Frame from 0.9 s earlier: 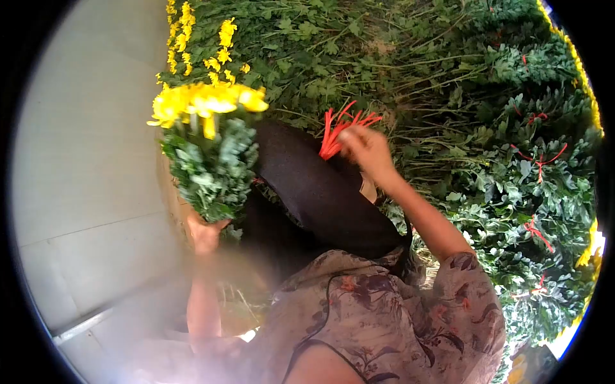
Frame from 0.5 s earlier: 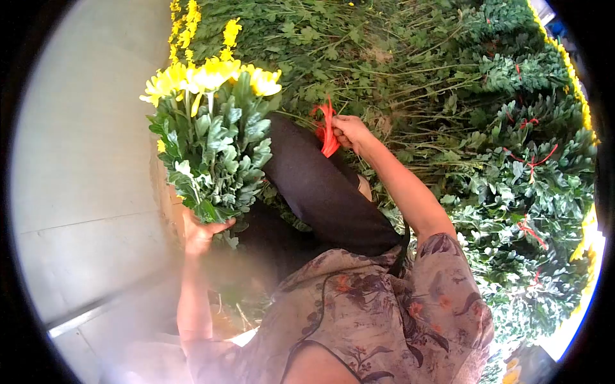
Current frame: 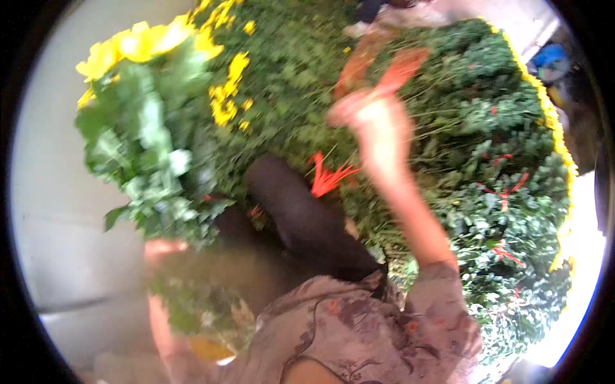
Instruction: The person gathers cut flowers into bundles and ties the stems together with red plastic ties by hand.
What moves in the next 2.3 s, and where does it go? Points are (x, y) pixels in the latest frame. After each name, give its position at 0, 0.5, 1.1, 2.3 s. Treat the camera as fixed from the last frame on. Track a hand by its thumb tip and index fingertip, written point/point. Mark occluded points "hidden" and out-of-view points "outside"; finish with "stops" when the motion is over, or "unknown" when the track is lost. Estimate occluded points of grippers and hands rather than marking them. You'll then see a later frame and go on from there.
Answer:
bunch of yellow chrysanthemums: (159, 158) (211, 185) (245, 187) (306, 179)
single red plastic tie: (370, 88) (279, 190) (247, 256) (237, 207)
left hand: (200, 256)/(195, 231) (211, 228)/(218, 222) (242, 219)/(229, 198) (235, 203)/(238, 194)
right hand: (375, 113)/(369, 111) (276, 201)/(268, 205) (245, 241)/(246, 241) (246, 201)/(246, 206)

